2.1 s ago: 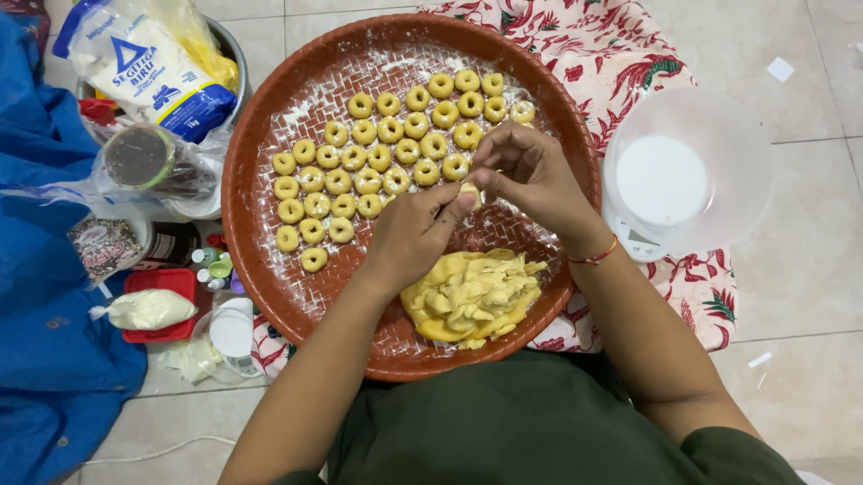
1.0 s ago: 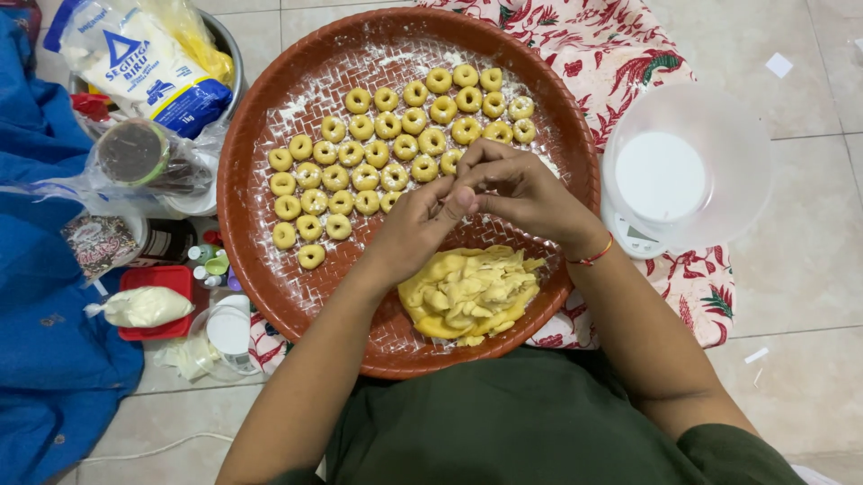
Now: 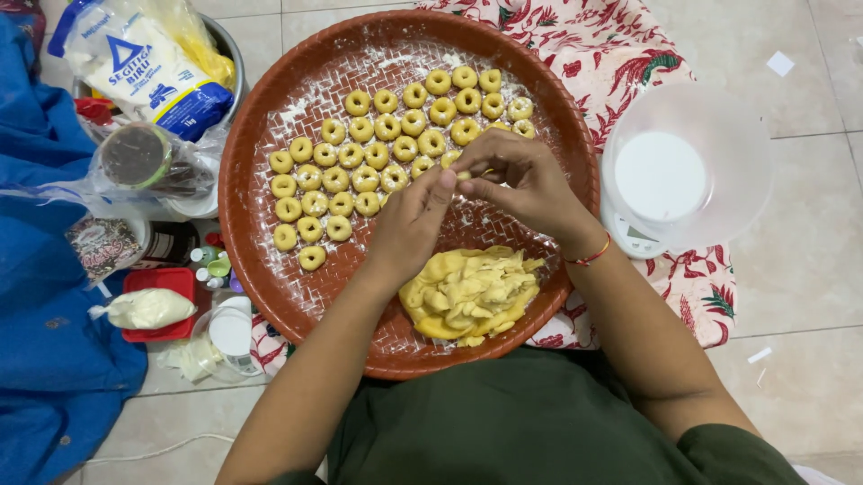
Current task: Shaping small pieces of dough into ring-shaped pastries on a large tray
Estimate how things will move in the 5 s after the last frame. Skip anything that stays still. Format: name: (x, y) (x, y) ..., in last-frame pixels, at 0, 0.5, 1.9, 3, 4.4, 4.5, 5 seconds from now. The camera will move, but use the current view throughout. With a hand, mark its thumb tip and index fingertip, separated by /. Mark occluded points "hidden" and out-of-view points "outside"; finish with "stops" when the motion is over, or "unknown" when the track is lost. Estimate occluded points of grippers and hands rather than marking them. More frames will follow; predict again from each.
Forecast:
left hand: (450, 177)/(455, 206) (447, 179)/(460, 177) (454, 183)/(467, 191) (451, 181)/(447, 188) (454, 180)/(450, 186) (453, 180)/(452, 187) (446, 170)/(444, 175)
right hand: (461, 188)/(458, 170) (460, 188)/(456, 156) (460, 199)/(460, 160) (463, 192)/(468, 162) (472, 165)/(469, 172) (473, 163)/(469, 170) (466, 168)/(466, 154)

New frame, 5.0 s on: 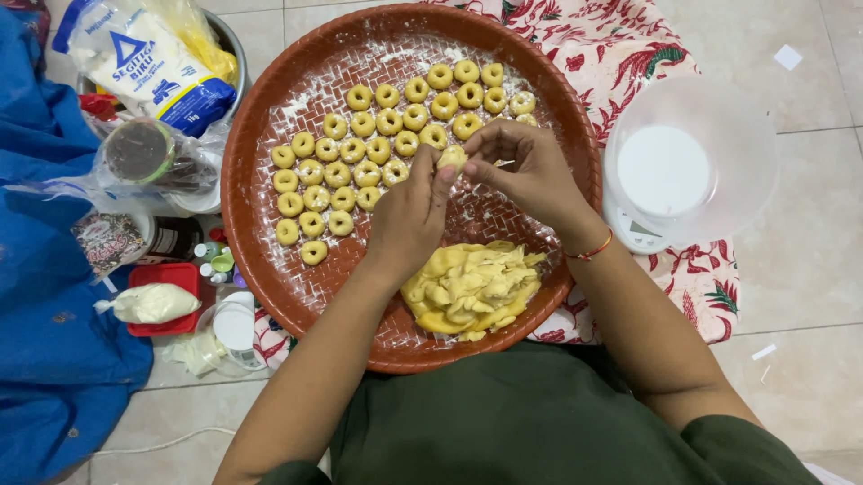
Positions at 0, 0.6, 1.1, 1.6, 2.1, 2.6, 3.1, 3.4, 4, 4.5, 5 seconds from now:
small piece of yellow dough: (452, 160) (455, 168) (458, 169) (453, 169) (453, 173) (452, 168) (455, 170) (456, 171) (456, 178) (456, 172) (458, 179)
left hand: (445, 165)/(444, 169) (452, 175)/(451, 177) (456, 177)/(453, 180) (461, 175)/(442, 179) (468, 177)/(445, 170) (452, 170)/(445, 181) (445, 168)/(450, 187) (442, 167)/(452, 187) (452, 169)/(459, 191) (451, 170)/(459, 186) (448, 169)/(460, 165)
right hand: (466, 162)/(466, 148) (469, 167)/(476, 146) (472, 164)/(471, 156) (463, 177)/(448, 159) (466, 179)/(455, 153) (460, 186)/(459, 151) (455, 192)/(458, 151) (458, 192)/(461, 153) (456, 200)/(461, 163) (455, 192)/(454, 158) (456, 193)/(446, 160)

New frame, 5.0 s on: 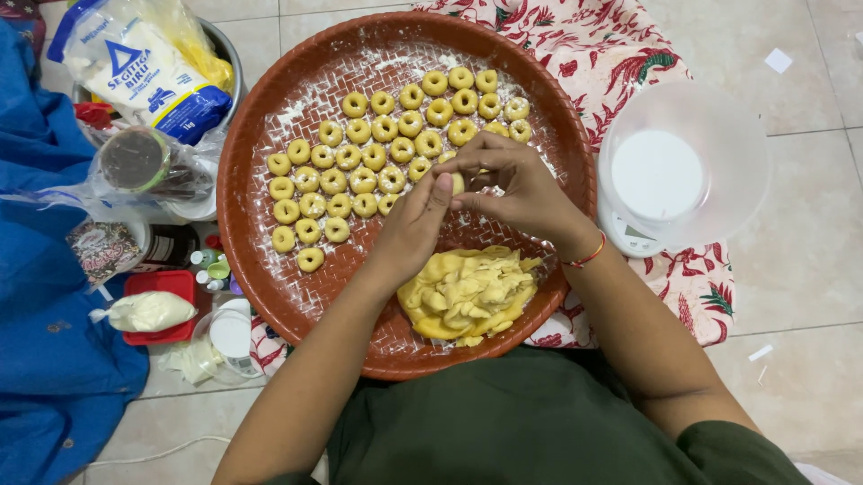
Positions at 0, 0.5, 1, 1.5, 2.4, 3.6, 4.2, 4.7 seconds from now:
small piece of yellow dough: (454, 185) (459, 183) (456, 179) (465, 180) (478, 173) (463, 176) (456, 169) (455, 172)
left hand: (445, 175)/(456, 170) (451, 177)/(469, 192) (454, 183)/(464, 188) (465, 180)/(466, 215) (480, 201)/(469, 202) (460, 184)/(453, 189) (452, 177)/(454, 204) (437, 170)/(454, 203)
right hand: (453, 198)/(443, 165) (456, 191)/(440, 171) (463, 184)/(441, 164) (464, 187)/(452, 183) (463, 177)/(475, 181) (462, 192)/(460, 169) (459, 188)/(460, 154) (461, 181)/(464, 160)

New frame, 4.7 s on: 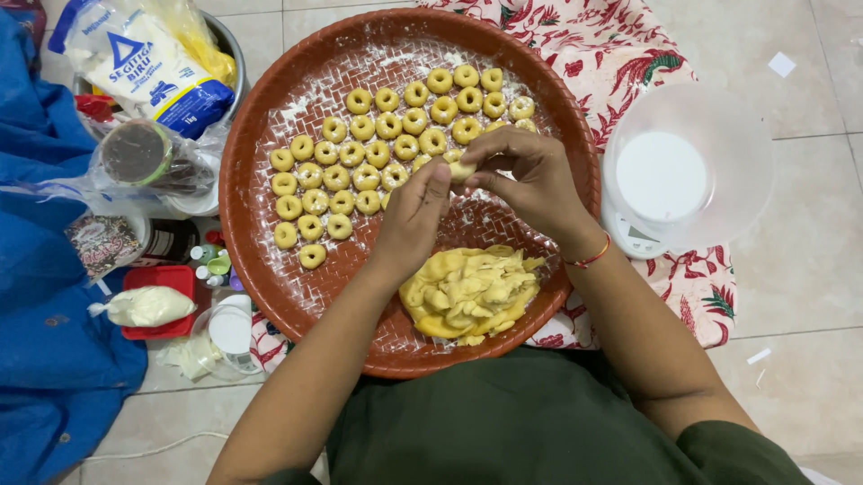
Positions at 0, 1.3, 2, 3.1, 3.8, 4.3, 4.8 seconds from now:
small piece of yellow dough: (458, 170) (461, 177) (454, 167) (458, 179) (453, 176) (459, 189) (461, 172)
left hand: (440, 167)/(457, 200) (452, 182)/(450, 178) (455, 181)/(450, 174) (451, 191)/(459, 186) (444, 186)/(450, 190) (470, 211)/(459, 180) (466, 186)/(454, 178)
right hand: (464, 179)/(468, 157) (459, 189)/(457, 165) (463, 177)/(466, 147) (473, 185)/(498, 159) (467, 187)/(475, 158) (459, 192)/(463, 174) (457, 185)/(469, 160)

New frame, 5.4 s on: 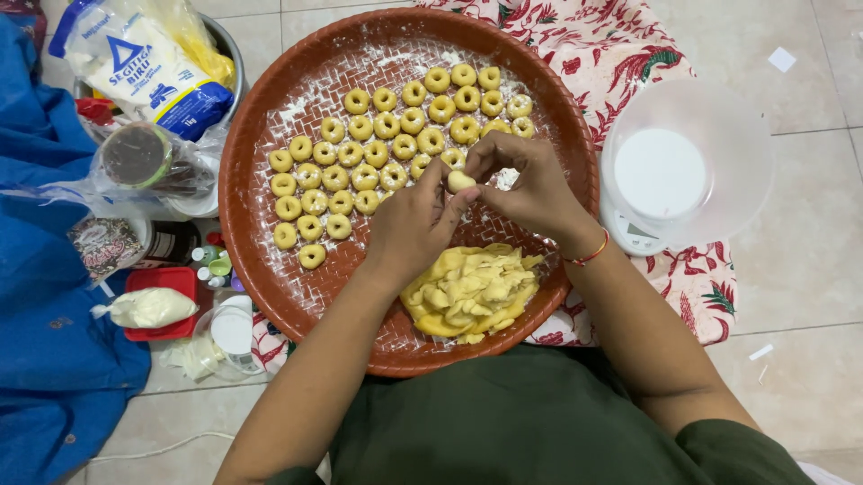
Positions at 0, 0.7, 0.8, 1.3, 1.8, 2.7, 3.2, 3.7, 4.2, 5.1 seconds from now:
left hand: (470, 192)/(448, 185) (463, 203)/(444, 186) (462, 202)/(445, 184) (456, 196)/(448, 186) (457, 209)/(450, 190) (462, 198)/(445, 197) (461, 195)/(445, 195) (459, 195)/(450, 195) (454, 192)/(453, 194) (456, 175)/(449, 199)
right hand: (458, 193)/(466, 169) (457, 185)/(448, 170) (455, 183)/(449, 170) (461, 176)/(453, 169) (455, 187)/(451, 174) (460, 171)/(453, 164) (460, 172)/(453, 165) (461, 170)/(453, 163) (457, 173)/(452, 164) (460, 186)/(451, 167)

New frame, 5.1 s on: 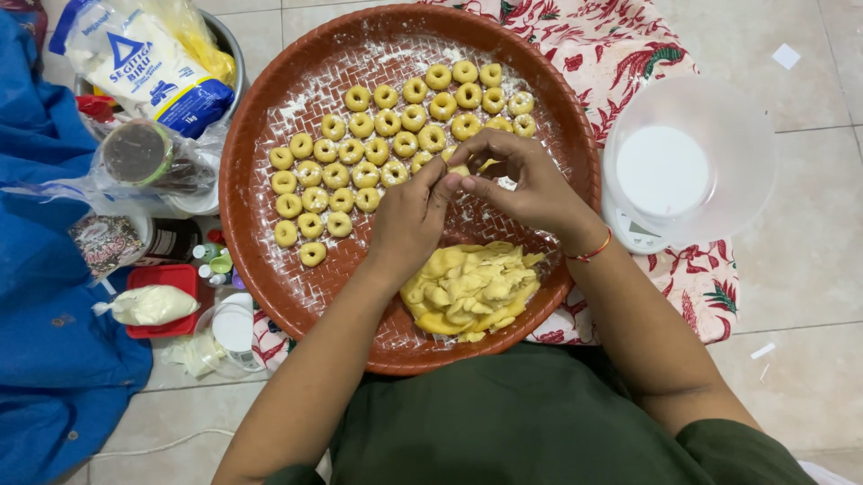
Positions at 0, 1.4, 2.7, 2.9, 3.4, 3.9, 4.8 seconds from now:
small piece of yellow dough: (458, 172) (456, 174) (454, 174) (453, 175) (456, 175) (446, 182) (445, 186)
left hand: (457, 172)/(450, 197) (438, 170)/(446, 192) (439, 175)/(445, 190) (439, 171)/(442, 190) (436, 167)/(440, 192) (460, 186)/(440, 204) (457, 195)/(441, 208)
right hand: (461, 184)/(452, 165) (456, 181)/(451, 161) (450, 191)/(448, 163) (451, 188)/(450, 163) (451, 189)/(450, 162) (449, 196)/(445, 168) (452, 203)/(441, 176)

